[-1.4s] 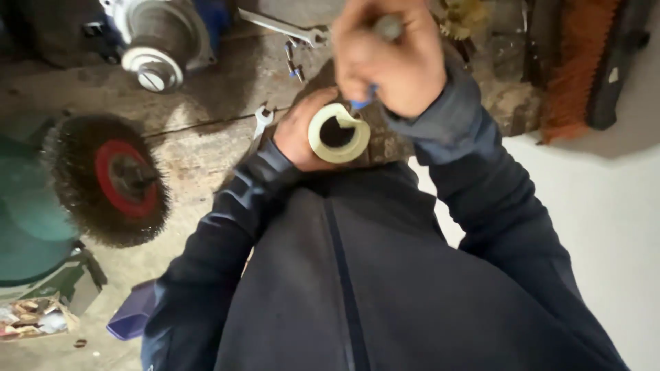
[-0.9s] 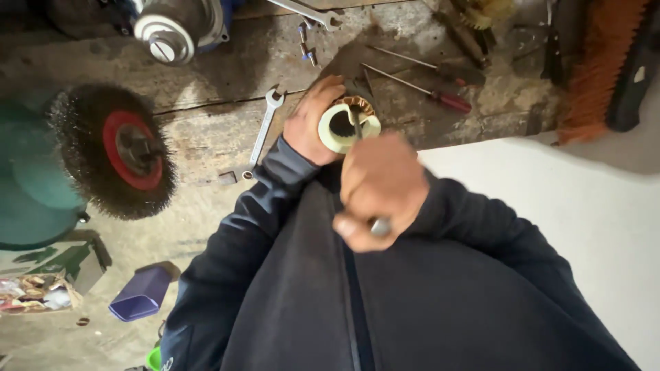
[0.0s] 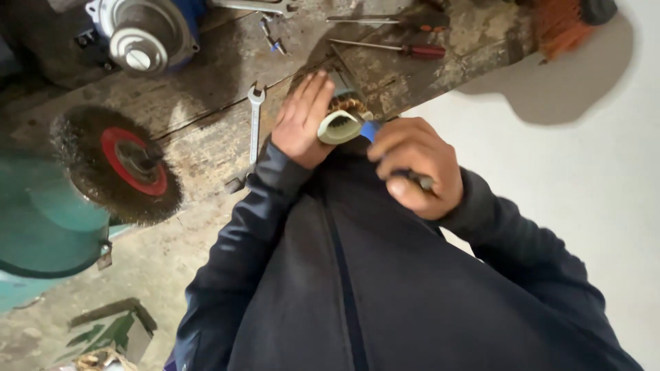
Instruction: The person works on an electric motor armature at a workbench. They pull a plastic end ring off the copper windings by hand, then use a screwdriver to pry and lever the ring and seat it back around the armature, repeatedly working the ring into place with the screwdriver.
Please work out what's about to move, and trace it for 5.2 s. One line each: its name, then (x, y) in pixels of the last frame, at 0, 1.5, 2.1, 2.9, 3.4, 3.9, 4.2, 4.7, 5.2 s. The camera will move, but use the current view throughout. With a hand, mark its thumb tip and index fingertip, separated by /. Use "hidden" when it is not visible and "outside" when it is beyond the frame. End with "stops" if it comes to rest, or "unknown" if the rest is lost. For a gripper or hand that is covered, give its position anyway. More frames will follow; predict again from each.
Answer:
motor armature with copper windings: (338, 103) (373, 106) (369, 102) (372, 96) (387, 107) (385, 105) (366, 95) (349, 99) (308, 107)
cream plastic end ring: (339, 127) (382, 123) (375, 124) (372, 119) (398, 116) (395, 116) (379, 112) (363, 103) (318, 113)
blue-handled flat screwdriver: (371, 132) (416, 141) (404, 139) (419, 144) (408, 143) (394, 140) (428, 154) (459, 100) (411, 59)
left hand: (342, 130)/(323, 80) (380, 95)/(385, 87) (377, 103)/(378, 86) (382, 98)/(382, 83) (391, 112)/(400, 93) (398, 106)/(389, 98) (381, 86)/(376, 83) (351, 78)/(352, 73) (285, 69)/(304, 79)
right hand: (384, 184)/(385, 172) (377, 176)/(380, 162) (362, 164)/(368, 153) (373, 174)/(373, 162) (371, 173)/(377, 160) (368, 166)/(373, 156) (408, 189)/(407, 174) (421, 126)/(430, 104) (401, 73)/(413, 53)

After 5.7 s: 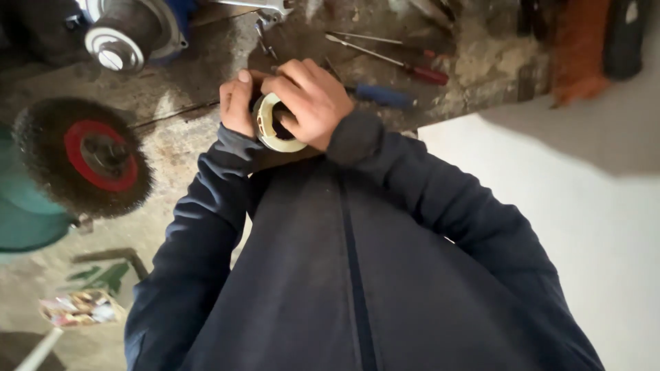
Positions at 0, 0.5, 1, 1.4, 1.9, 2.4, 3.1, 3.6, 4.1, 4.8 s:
motor armature with copper windings: (272, 113) (284, 135) (297, 138) (302, 129) (285, 127) (262, 129) (278, 134) (279, 137) (277, 126) (280, 107)
cream plastic end ring: (280, 123) (302, 143) (307, 153) (310, 145) (289, 127) (266, 130) (282, 137) (282, 138) (278, 126) (280, 117)
blue-handled flat screwdriver: (357, 91) (357, 91) (357, 91) (357, 91) (338, 107) (346, 109) (368, 134) (377, 107) (376, 104) (389, 100)
left hand: (241, 72)/(269, 83) (262, 98)/(281, 108) (274, 93)/(292, 105) (276, 82)/(298, 95) (264, 87)/(278, 91) (277, 114)/(248, 102) (282, 105)/(273, 106) (279, 106)/(274, 106) (301, 121)/(281, 100) (296, 103)/(271, 83)
right hand: (282, 109)/(268, 89) (290, 157)/(290, 130) (297, 161)/(309, 146) (301, 141)/(305, 119) (381, 110)/(384, 86) (402, 111)/(406, 82) (442, 134)/(423, 109) (438, 99)/(429, 73) (434, 105)/(420, 83) (435, 120)/(429, 97)

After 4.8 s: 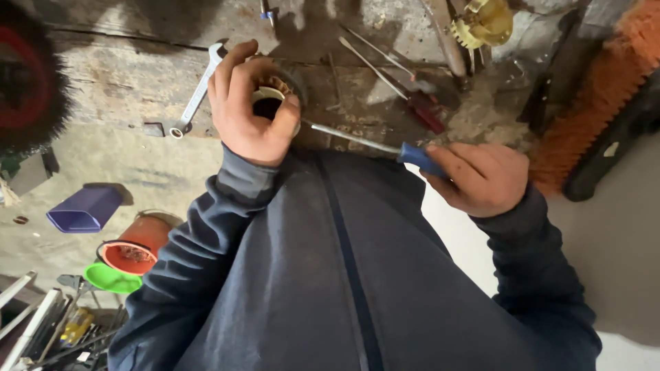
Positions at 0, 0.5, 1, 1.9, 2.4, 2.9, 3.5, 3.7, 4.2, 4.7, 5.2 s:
motor armature with copper windings: (274, 99) (280, 99) (273, 97) (263, 93) (247, 94) (247, 112) (258, 110) (258, 111) (255, 113) stops
cream plastic end ring: (271, 111) (272, 108) (267, 107) (263, 107) (247, 111) (248, 127) (259, 123) (258, 122) (255, 123) (256, 127) (254, 121)
blue-handled flat screwdriver: (397, 150) (409, 155) (393, 149) (315, 157) (301, 149) (280, 153) (336, 160) (344, 166) (345, 173) (357, 178) (355, 180)
left hand: (294, 100)/(272, 69) (280, 100)/(256, 75) (272, 97)/(247, 70) (262, 94)/(256, 83) (247, 90)/(244, 88) (246, 69)/(252, 57) (259, 63)/(265, 52) (255, 61)/(266, 55) (234, 52)/(262, 74) (235, 57)/(263, 80) (222, 52)/(263, 74)
right hand: (427, 170)/(433, 150) (441, 175)/(452, 152) (436, 183)/(441, 146) (364, 200)/(331, 152) (359, 193)/(315, 146) (319, 186)/(300, 131) (370, 204)/(364, 147) (381, 211)/(368, 156) (374, 209)/(355, 162) (382, 209)/(368, 173) (375, 218)/(366, 183)

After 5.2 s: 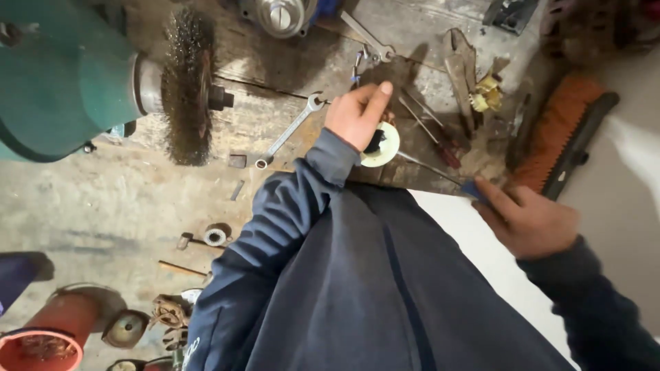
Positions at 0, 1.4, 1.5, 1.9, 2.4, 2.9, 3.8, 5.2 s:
blue-handled flat screwdriver: (462, 184) (482, 179) (483, 177) (477, 168) (440, 175) (470, 169) (469, 160) (479, 130)
left hand: (387, 89)/(386, 112) (399, 107)/(390, 112) (399, 107)/(389, 113) (402, 102)/(386, 115) (404, 100)/(389, 111) (402, 100)/(392, 104) (395, 92)/(391, 97) (392, 76)/(389, 83)
right hand: (476, 212)/(477, 183) (511, 211)/(504, 178) (513, 206)/(503, 173) (510, 195)/(494, 161) (477, 200)/(456, 164) (509, 194)/(492, 163) (517, 186)/(488, 154) (525, 148)/(490, 116)

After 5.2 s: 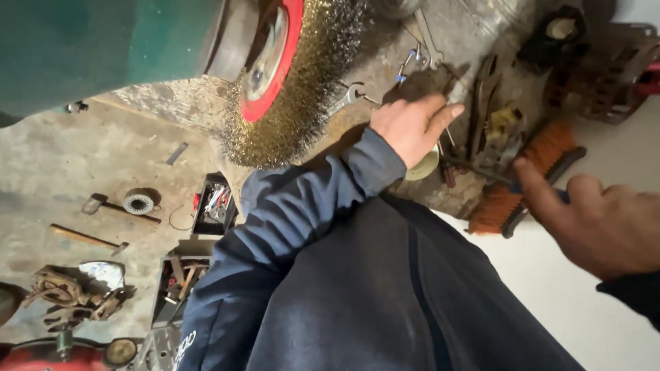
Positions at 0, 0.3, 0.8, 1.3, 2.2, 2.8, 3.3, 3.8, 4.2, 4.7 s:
left hand: (458, 110)/(441, 112) (458, 111)/(443, 108) (454, 110)/(440, 116) (455, 114)/(435, 119) (456, 120)/(446, 114) (460, 118)/(443, 129) (461, 111)/(435, 121) stops
right hand: (551, 212)/(528, 175) (548, 212)/(534, 178) (538, 211)/(526, 181) (535, 205)/(523, 176) (537, 210)/(525, 172) (536, 203)/(529, 175) (553, 208)/(531, 169) (543, 206)/(530, 172) (536, 209)/(524, 171) (542, 204)/(530, 166)

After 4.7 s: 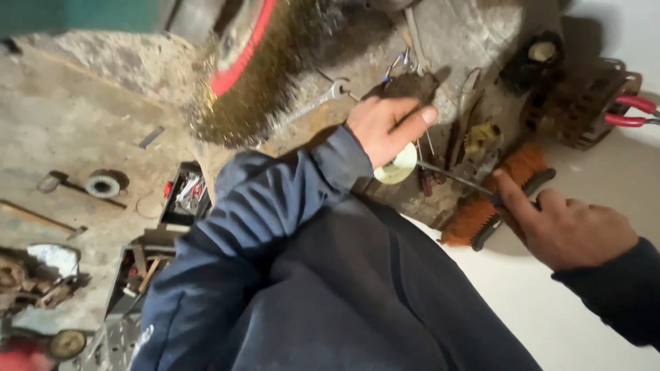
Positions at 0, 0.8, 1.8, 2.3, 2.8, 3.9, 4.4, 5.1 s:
motor armature with copper windings: (395, 156) (405, 159) (408, 163) (407, 160) (409, 161) (409, 166) (409, 161) (405, 161)
cream plastic end ring: (395, 162) (408, 164) (409, 166) (408, 164) (412, 166) (413, 170) (411, 167) (409, 165)
blue-handled flat screwdriver: (491, 194) (497, 207) (474, 220) (478, 220) (487, 216) (472, 201) (455, 197) (429, 228)
left hand: (433, 115)/(409, 128) (398, 195)/(422, 121) (392, 188)/(420, 130) (390, 190)/(417, 128) (393, 187)/(422, 130) (396, 190)/(423, 135) (396, 192)/(420, 135) (393, 187)/(417, 130)
right hand: (513, 214)/(502, 175) (529, 238)/(537, 230) (485, 241)/(491, 222) (490, 248)/(494, 224) (505, 243)/(510, 224) (490, 225)/(493, 206) (467, 218)/(472, 202) (425, 247)/(440, 237)

